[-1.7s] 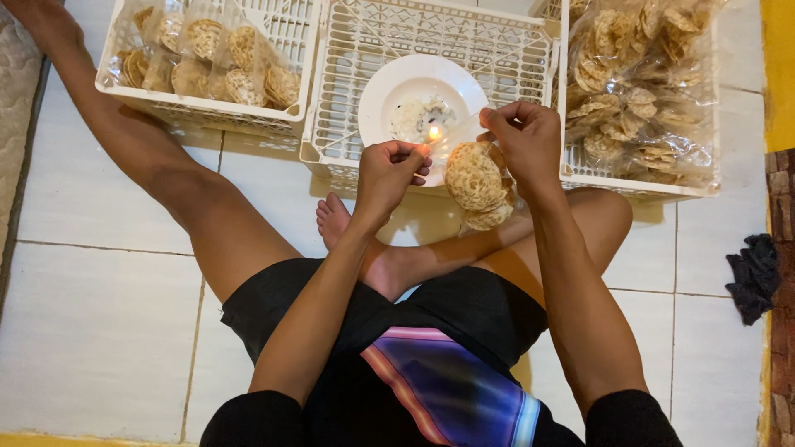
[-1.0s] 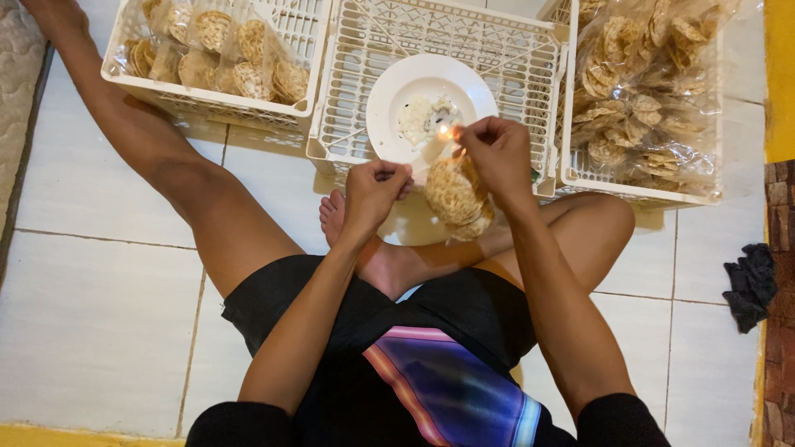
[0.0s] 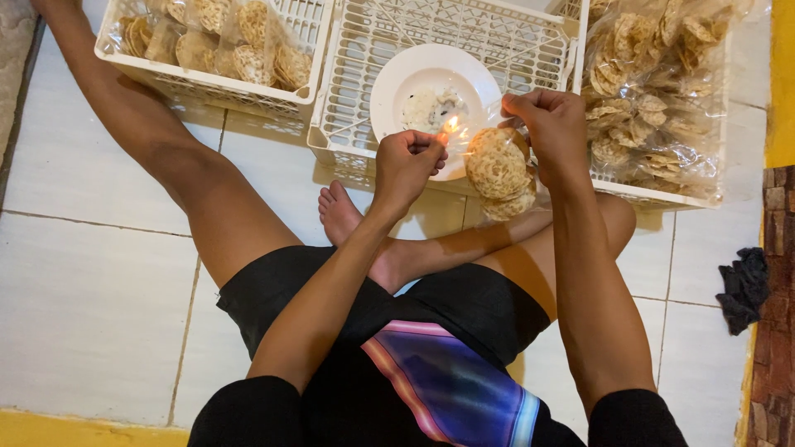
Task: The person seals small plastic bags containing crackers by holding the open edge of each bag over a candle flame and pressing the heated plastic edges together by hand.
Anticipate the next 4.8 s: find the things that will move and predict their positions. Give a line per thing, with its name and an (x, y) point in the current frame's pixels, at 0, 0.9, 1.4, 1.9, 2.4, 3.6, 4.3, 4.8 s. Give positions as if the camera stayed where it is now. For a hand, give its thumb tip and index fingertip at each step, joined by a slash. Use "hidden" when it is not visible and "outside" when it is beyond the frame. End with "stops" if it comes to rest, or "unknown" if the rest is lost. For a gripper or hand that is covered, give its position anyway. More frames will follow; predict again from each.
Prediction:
small clear plastic bag of crackers: (499, 169) (467, 182) (444, 216) (450, 242) (460, 242) (471, 185) (446, 240) (457, 247)
left hand: (443, 142)/(445, 146) (413, 155)/(414, 161) (385, 180)/(378, 165) (448, 197)/(448, 195) (460, 192)/(456, 193) (440, 146)/(437, 150) (439, 178)/(436, 176) (446, 181)/(445, 182)
right hand: (502, 96)/(504, 110) (465, 113)/(471, 125) (456, 168)/(462, 176) (470, 199)/(467, 204) (472, 191)/(466, 196) (457, 120)/(460, 131) (438, 188)/(441, 190) (455, 190)/(457, 196)

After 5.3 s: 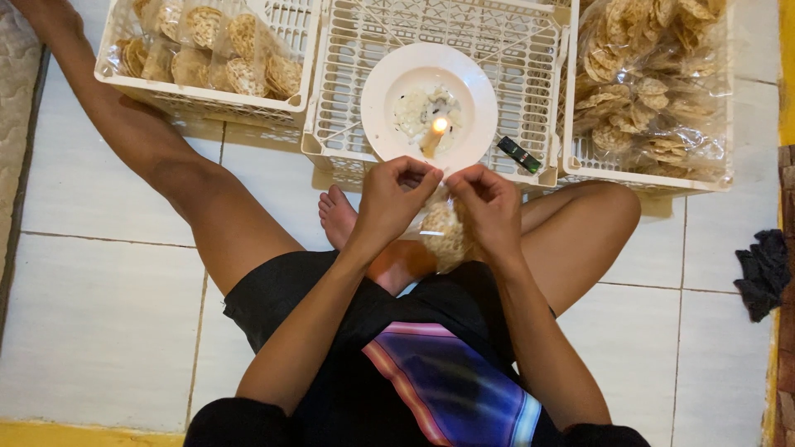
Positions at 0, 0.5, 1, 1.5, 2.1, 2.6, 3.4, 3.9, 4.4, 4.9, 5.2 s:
small clear plastic bag of crackers: (446, 228) (464, 189) (444, 204) (444, 240) (439, 211) (446, 222) (429, 188) (450, 192) (435, 182) (449, 180) (452, 178)
left hand: (440, 173)/(435, 172) (442, 138)/(439, 144) (417, 160)/(414, 164) (428, 166)/(428, 174) (428, 206)/(428, 196) (438, 195)/(435, 189) (434, 138)/(433, 142) (454, 141)/(453, 144) (427, 139)/(428, 142) (442, 137)/(440, 138) (446, 136)/(444, 138)
right hand: (450, 176)/(450, 182) (456, 129)/(456, 139) (430, 150)/(434, 154) (438, 182)/(440, 188) (473, 210)/(489, 166) (462, 195)/(463, 202) (450, 139)/(449, 146) (469, 139)/(470, 148) (444, 136)/(445, 140) (454, 131)/(459, 137) (457, 130)/(462, 136)

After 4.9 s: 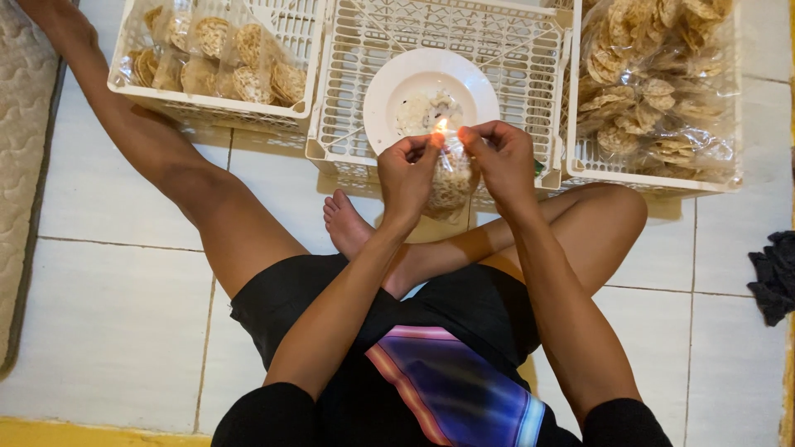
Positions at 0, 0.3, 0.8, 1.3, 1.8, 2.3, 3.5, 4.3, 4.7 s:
small clear plastic bag of crackers: (451, 178) (453, 176) (464, 220) (469, 230) (465, 232) (448, 208) (482, 165) (457, 168) (441, 179)
left hand: (443, 136)/(442, 137) (447, 135)/(445, 136) (454, 212)/(446, 177) (434, 196)/(452, 200) (448, 214)/(448, 207) (428, 176)/(429, 171) (436, 137)/(434, 142) (411, 149)/(412, 152) (396, 166)/(398, 171)
right hand: (455, 130)/(460, 135) (458, 129)/(463, 134) (474, 192)/(481, 197) (477, 212)/(483, 217) (474, 208)/(477, 208) (477, 174)/(474, 178) (491, 112)/(491, 131) (454, 116)/(455, 132) (433, 132)/(436, 142)

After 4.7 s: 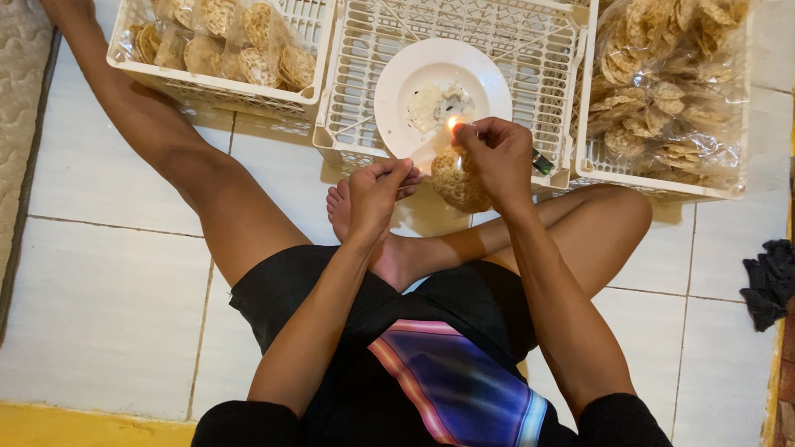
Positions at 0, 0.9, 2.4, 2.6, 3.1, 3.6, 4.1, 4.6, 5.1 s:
small clear plastic bag of crackers: (458, 178) (467, 226) (477, 197) (479, 181) (471, 178) (462, 218) (471, 211) (457, 216) (477, 224)
left hand: (411, 162)/(412, 167) (461, 208)/(463, 199) (460, 155)/(455, 162) (457, 141)/(456, 150) (445, 139)/(443, 146) (463, 164)/(459, 168) (436, 195)/(435, 185) (466, 214)/(470, 205) (465, 205)/(465, 194)
right hand: (454, 129)/(457, 140) (476, 197)/(476, 196) (476, 153)/(477, 158) (472, 134)/(473, 137) (461, 126)/(462, 135) (460, 178)/(462, 181) (503, 171)/(497, 173) (491, 222)/(499, 194) (500, 198)/(495, 201)

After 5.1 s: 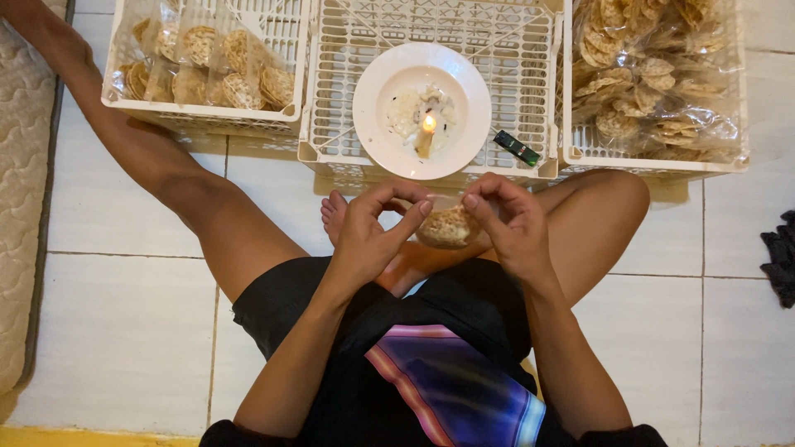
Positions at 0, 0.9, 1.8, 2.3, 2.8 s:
small clear plastic bag of crackers: (446, 225) (412, 182) (404, 174) (427, 177) (453, 180)
left hand: (430, 206)/(430, 196) (393, 135)/(393, 141) (382, 124)/(384, 129) (407, 130)/(407, 132) (427, 146)/(429, 151)
right hand: (467, 197)/(463, 200) (440, 133)/(440, 143) (451, 127)/(451, 143) (473, 128)/(474, 145) (501, 133)/(497, 147)

